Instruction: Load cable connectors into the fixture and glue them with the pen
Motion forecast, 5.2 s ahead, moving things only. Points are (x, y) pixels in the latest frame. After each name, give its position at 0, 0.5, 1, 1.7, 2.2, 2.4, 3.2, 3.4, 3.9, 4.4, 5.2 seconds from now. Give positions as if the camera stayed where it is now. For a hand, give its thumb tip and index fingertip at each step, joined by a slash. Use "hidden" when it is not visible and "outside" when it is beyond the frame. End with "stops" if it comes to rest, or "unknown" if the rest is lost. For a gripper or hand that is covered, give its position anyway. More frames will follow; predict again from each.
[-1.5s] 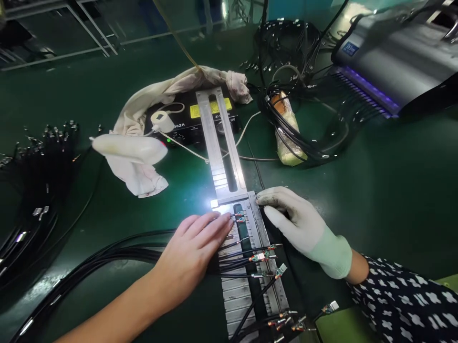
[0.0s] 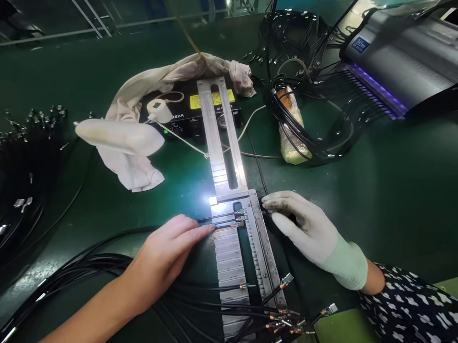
black cable with connector: hidden hidden hidden (225, 289) (230, 236) stops
black cable with connector: hidden hidden hidden hidden hidden hidden (254, 311) (258, 297) (228, 252) (233, 244) (233, 243)
left hand: (191, 240)/(214, 231) (196, 238)/(222, 228) (200, 236)/(223, 229) (204, 277)/(217, 258) (200, 248)/(218, 242) (201, 248)/(222, 238) (214, 313)/(226, 295) (213, 305)/(221, 310) (184, 277)/(190, 265) (191, 264)/(220, 251) (193, 264)/(220, 248)
right hand: (274, 215)/(264, 209) (276, 228)/(254, 223) (276, 227)/(254, 218) (281, 234)/(257, 223) (280, 226)/(261, 217) (276, 225)/(260, 217) (280, 237)/(257, 231) (280, 235)/(258, 229) (273, 231)/(257, 226) stops

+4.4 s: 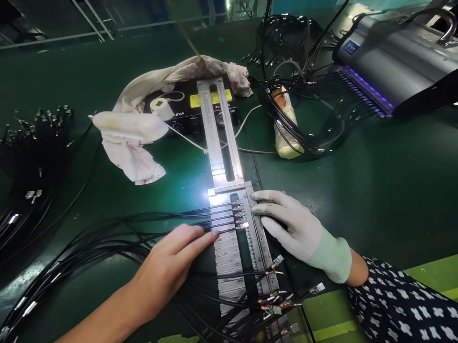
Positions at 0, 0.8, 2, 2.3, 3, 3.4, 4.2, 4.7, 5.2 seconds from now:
black cable with connector: hidden hidden (230, 240) (230, 238) (229, 238) (223, 228) stops
left hand: (190, 249)/(217, 236) (192, 249)/(217, 234) (179, 251)/(197, 241) (181, 249)/(199, 239) (189, 254)/(208, 240) (187, 259)/(210, 242) (141, 282)/(170, 264) (210, 278)/(219, 243) (207, 258)/(222, 243)
right hand: (266, 217)/(252, 213) (266, 216)/(252, 215) (268, 223)/(254, 222) (268, 223)/(255, 221) (269, 223)/(255, 219) (232, 284)/(227, 245) (235, 260)/(227, 246) (235, 261)/(226, 245) (235, 262)/(229, 243)

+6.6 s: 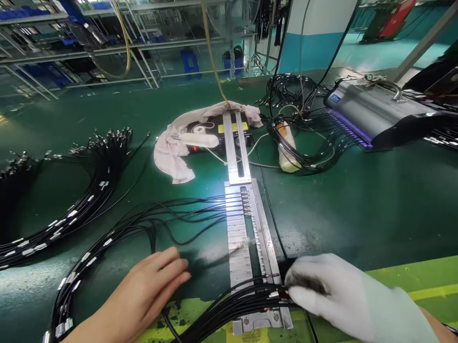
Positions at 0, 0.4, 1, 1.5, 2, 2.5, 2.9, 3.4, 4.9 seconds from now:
black cable with connector: (225, 254) (246, 236) (239, 220) stops
black cable with connector: hidden (247, 253) (247, 253) (247, 253) (247, 253) (240, 225) stops
left hand: (186, 273)/(189, 279) (225, 247)/(235, 239) (207, 224)/(226, 216) (210, 226)/(231, 219) (217, 236)/(231, 221) (209, 236)/(228, 224) (206, 230)/(231, 222) (211, 228)/(234, 223) (192, 316)/(206, 324)
right hand: (290, 285)/(300, 300) (276, 203)/(270, 203) (269, 196)/(262, 198) (267, 197)/(262, 199) (271, 198)/(265, 201) (276, 209)/(269, 212) (275, 211)/(270, 213) (274, 213)/(269, 214) (278, 211)/(272, 213)

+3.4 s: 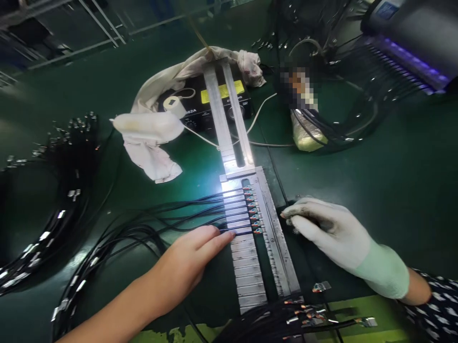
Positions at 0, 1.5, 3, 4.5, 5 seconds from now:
bundle of black cables with connectors: (107, 246) (107, 246) (107, 246) hidden (46, 281)
black cable with connector: hidden outside (242, 244) (243, 240) (243, 240)
left hand: (203, 247)/(233, 235) outside (215, 262)/(235, 253) unknown
right hand: (288, 219)/(281, 221) (296, 222)/(285, 219) (288, 229)/(280, 235) stops

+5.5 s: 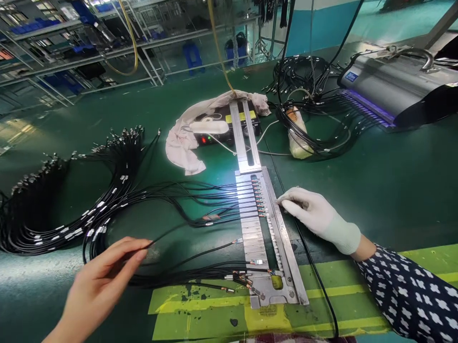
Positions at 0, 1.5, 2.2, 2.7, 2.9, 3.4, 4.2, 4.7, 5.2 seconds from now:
black cable with connector: (225, 245) (253, 223) (253, 222) (253, 222) (253, 222) (253, 222) (253, 222) hidden hidden
black cable with connector: (243, 264) (243, 264) (245, 261) (254, 227) stops
black cable with connector: hidden hidden hidden hidden hidden (244, 263) (258, 232) stops
left hand: (149, 256)/(154, 250) (235, 227)/(250, 220) (204, 239)/(204, 240) (228, 237)/(247, 227) (227, 234)/(247, 225) (229, 242)/(248, 227) (241, 238)/(254, 231) (231, 245)/(252, 231) (239, 268)/(245, 270)
right hand: (283, 202)/(279, 207) (286, 204)/(274, 204) (294, 212)/(284, 214) (294, 209)/(284, 211) (293, 209)/(282, 210) (287, 215)/(275, 212) (286, 213)/(276, 212) (294, 227)/(275, 227) (297, 231)/(277, 228)

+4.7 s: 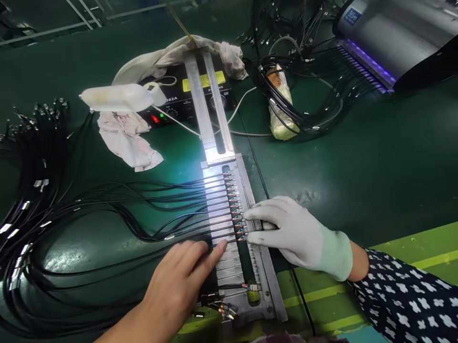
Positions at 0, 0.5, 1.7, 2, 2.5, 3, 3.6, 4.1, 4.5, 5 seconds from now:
black cable with connector: (235, 286) (232, 288) (232, 249) stops
black cable with connector: hidden hidden hidden hidden hidden hidden hidden (186, 311) (198, 308) (233, 258)
left hand: (199, 262)/(224, 243) (207, 294)/(215, 296) (197, 266)/(228, 251) (195, 268)/(225, 251) (208, 267)/(231, 250) (217, 269)/(235, 250) (193, 286)/(211, 270) (163, 325)/(179, 315) (179, 304)/(189, 305) (191, 287)/(219, 263)
right hand: (274, 234)/(251, 238) (277, 240)/(251, 243) (268, 234)/(251, 235) (267, 233)/(251, 234) (266, 232)/(252, 234) (267, 232)/(252, 236) (274, 248)/(253, 251) (272, 246)/(256, 251) (278, 251)/(260, 255) (280, 244)/(263, 247)

